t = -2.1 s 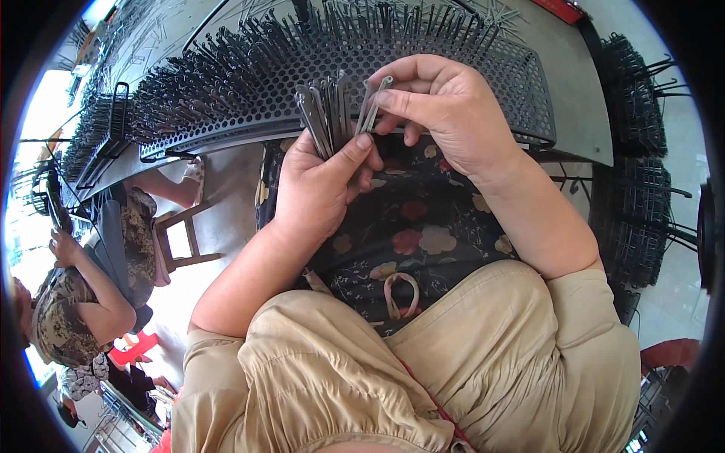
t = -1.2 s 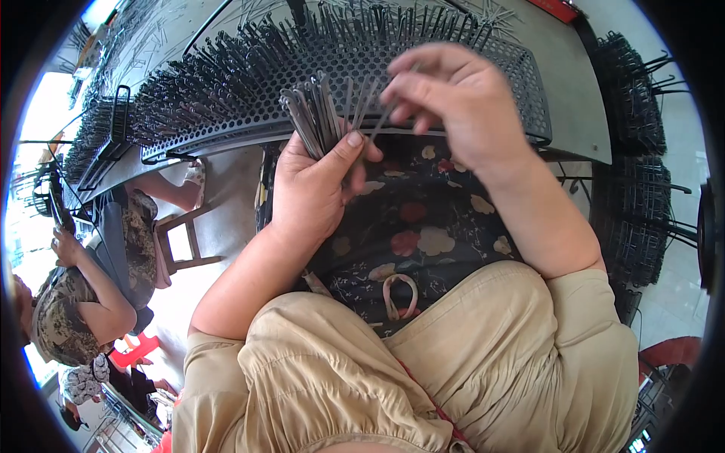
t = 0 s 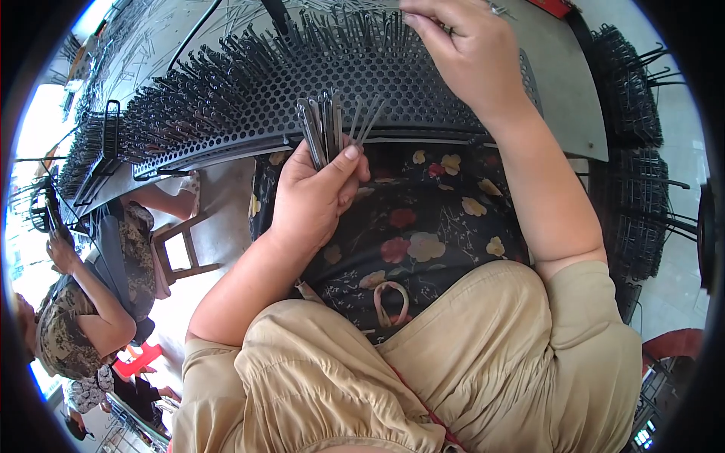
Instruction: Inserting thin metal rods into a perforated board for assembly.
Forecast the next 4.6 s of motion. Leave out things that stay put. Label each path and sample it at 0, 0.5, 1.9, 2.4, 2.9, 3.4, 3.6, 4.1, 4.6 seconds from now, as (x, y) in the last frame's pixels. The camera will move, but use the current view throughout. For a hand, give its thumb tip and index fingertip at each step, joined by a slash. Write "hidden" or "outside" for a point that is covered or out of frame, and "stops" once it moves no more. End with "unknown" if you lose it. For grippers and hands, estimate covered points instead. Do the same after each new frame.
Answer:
small bunch of thin metal rods: (372, 119) (414, 61) hidden hidden hidden hidden hidden hidden hidden
small bunch of thin metal rods: hidden hidden (367, 124) (389, 111) (479, 25) (483, 27) (483, 31) (452, 14) (454, 13)
left hand: (354, 148)/(354, 146) (352, 151)/(358, 145) (352, 147)/(366, 145) (365, 157)/(374, 152) (365, 157)/(372, 154) (365, 158)/(371, 155) (364, 157)/(371, 152) stops
right hand: (416, 15)/(413, 0) (459, 28)/(454, 10) (378, 105)/(365, 82) (422, 62)/(414, 60) (518, 11)/(523, 7) (520, 16)/(526, 16) (516, 18)/(523, 21) (471, 14)/(466, 5) (477, 21)/(471, 12)

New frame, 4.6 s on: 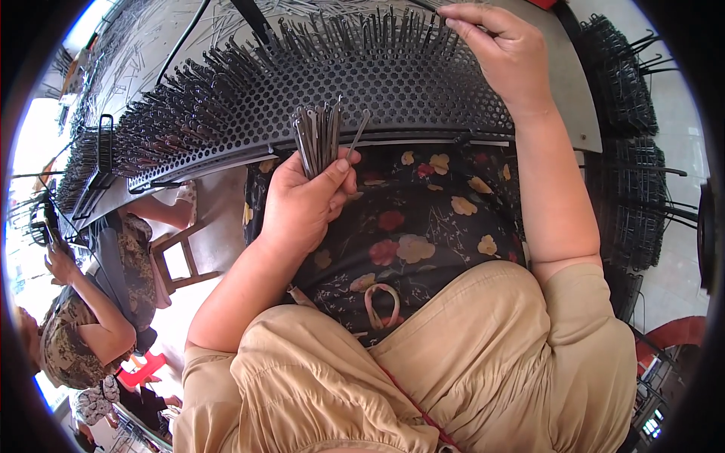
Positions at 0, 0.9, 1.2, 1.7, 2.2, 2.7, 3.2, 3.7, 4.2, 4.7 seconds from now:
small bunch of thin metal rods: (431, 11) (479, 26) (462, 29) hidden hidden hidden hidden hidden hidden hidden
thin metal rod: (358, 133) (376, 130) (375, 130) (389, 121) (479, 25) hidden hidden hidden hidden hidden
thin metal rod: hidden hidden hidden hidden hidden hidden hidden (354, 121) (321, 110) (328, 100)
left hand: (345, 159)/(352, 156) (362, 158)/(370, 157) (361, 157)/(367, 160) (366, 157)/(378, 155) (371, 162)/(381, 160) (388, 158)/(391, 160) (379, 144)/(384, 149) (349, 149)/(374, 155) (318, 144)/(331, 147) (329, 140)/(330, 141)
right hand: (455, 17)/(448, 8) (502, 3)/outside (479, 5)/outside (409, 102)/(401, 75) (494, 7)/outside (500, 34)/(497, 20) (485, 29)/(480, 20) (364, 109)/(346, 86) (331, 75)/(324, 66) (337, 81)/(332, 48)

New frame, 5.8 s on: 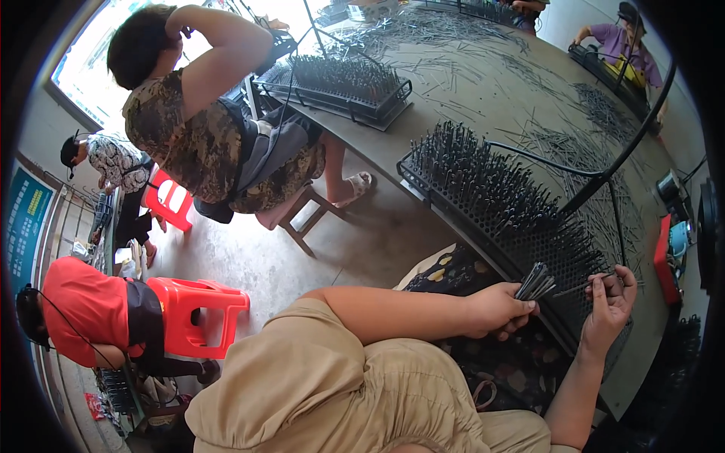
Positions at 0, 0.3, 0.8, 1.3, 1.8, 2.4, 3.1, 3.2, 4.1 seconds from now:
thin metal rod: (575, 288) (575, 299) (597, 239) (569, 221) hidden hidden hidden hidden hidden
small bunch of thin metal rods: hidden hidden hidden hidden (532, 276) (528, 272) (531, 288) (536, 290) (577, 263)
left hand: (533, 306)/(534, 313) (507, 333)/(512, 336) (513, 290)/(516, 296) (510, 295)/(515, 298) (513, 289)/(517, 292) (510, 285)/(514, 288) (514, 292)/(519, 292) (514, 292)/(519, 294) (511, 285)/(515, 288)
right hand: (602, 278)/(615, 263) (602, 288)/(616, 272) (596, 242)/(609, 228) (575, 218)/(583, 210) (573, 231)/(576, 221) (571, 227)/(575, 218) (543, 278)/(545, 264) (557, 274)/(558, 262) (606, 260)/(610, 258)

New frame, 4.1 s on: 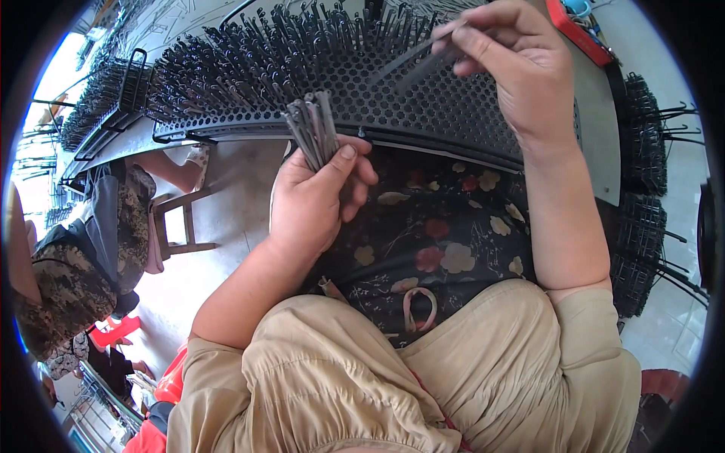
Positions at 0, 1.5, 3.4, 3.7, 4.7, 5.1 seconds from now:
small bunch of thin metal rods: hidden (387, 131) (381, 17) (389, 16) hidden hidden
left hand: (350, 148)/(363, 146) (371, 160)/(368, 154) (362, 156)/(361, 153) (363, 156)/(362, 153) (356, 153)/(357, 151) (361, 150)/(370, 145)
right hand: (470, 24)/(476, 17) (393, 108)/(386, 87) outside outside (389, 21)/(381, 8) (383, 109)/(373, 81)

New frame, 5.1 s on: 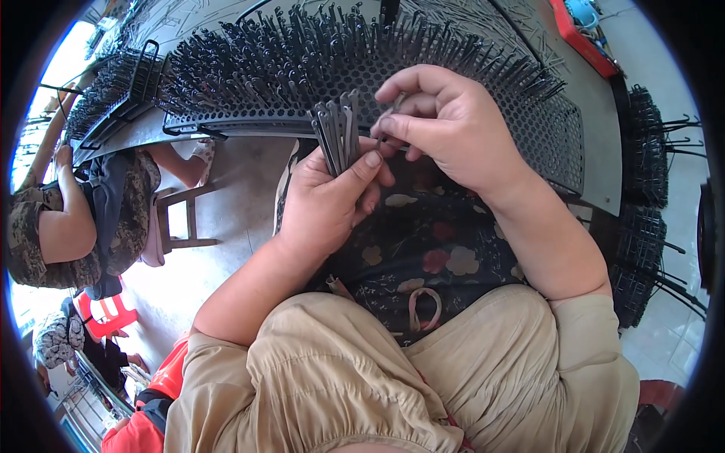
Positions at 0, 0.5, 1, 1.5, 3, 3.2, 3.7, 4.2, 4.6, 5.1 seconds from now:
thin metal rod: (387, 118) (469, 25) hidden hidden hidden hidden hidden hidden hidden hidden
thin metal rod: hidden (406, 138) (403, 129) (470, 38) hidden hidden hidden hidden hidden hidden
thin metal rod: hidden hidden hidden (395, 127) (410, 126) (428, 114) hidden hidden hidden hidden
thin metal rod: hidden hidden hidden (388, 126) (403, 122) (403, 123) (413, 132) (437, 113) (440, 114) (432, 139)
left hand: (373, 151)/(381, 147) (382, 162)/(384, 156) (376, 152)/(382, 144) (385, 156)/(399, 157) (396, 151)/(413, 150) (397, 154)/(414, 152) (399, 160)/(408, 158) (410, 142)/(425, 148) (406, 141)/(420, 148) (406, 149)/(420, 162)
right hand: (396, 112)/(388, 84) (469, 22)/(492, 9) (418, 113)/(413, 94) (478, 31)/(487, 20) (432, 115)/(426, 102) (451, 92)/(444, 86) (494, 28)/(505, 21) (437, 129)/(430, 121) (471, 74)/(472, 59) (494, 63)/(495, 45)

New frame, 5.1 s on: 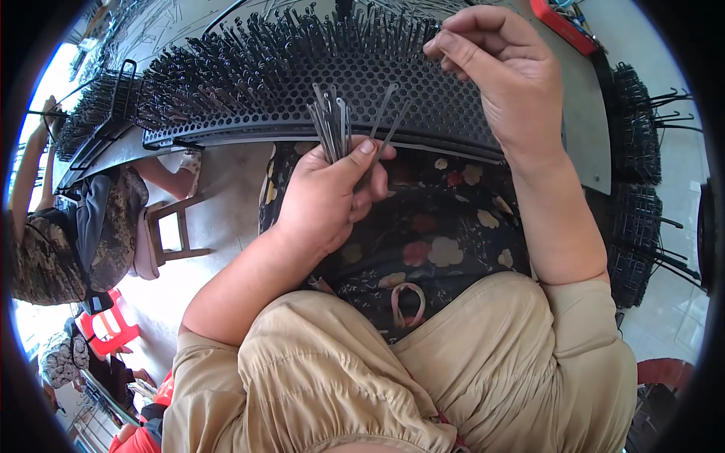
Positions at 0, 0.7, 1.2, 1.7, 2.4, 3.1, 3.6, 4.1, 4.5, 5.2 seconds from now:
thin metal rod: (393, 128) (427, 78) hidden hidden hidden hidden hidden hidden hidden hidden
thin metal rod: hidden (385, 111) (395, 135) (445, 121) (571, 135) (516, 70) (449, 23) (463, 17) hidden hidden
thin metal rod: hidden hidden hidden hidden hidden hidden (400, 130) (406, 133) (405, 128) (492, 19)
left hand: (367, 141)/(384, 152) (364, 144)/(379, 158) (369, 155)/(377, 170) (404, 136)/(419, 163) (553, 147)/(556, 163) (430, 166)/(439, 180) (389, 157)/(397, 168) (396, 158)/(406, 170) (398, 152)/(407, 164) (411, 163)/(423, 171)
right hand: (442, 41)/(442, 23) (432, 72)/(438, 38) (431, 26)/(433, 10) (458, 123)/(437, 92) (576, 135)/(571, 124) (515, 76)/(518, 54) (445, 27)/(455, 6) (463, 15)/outside (442, 35)/(449, 27) (499, 18)/(509, 18)

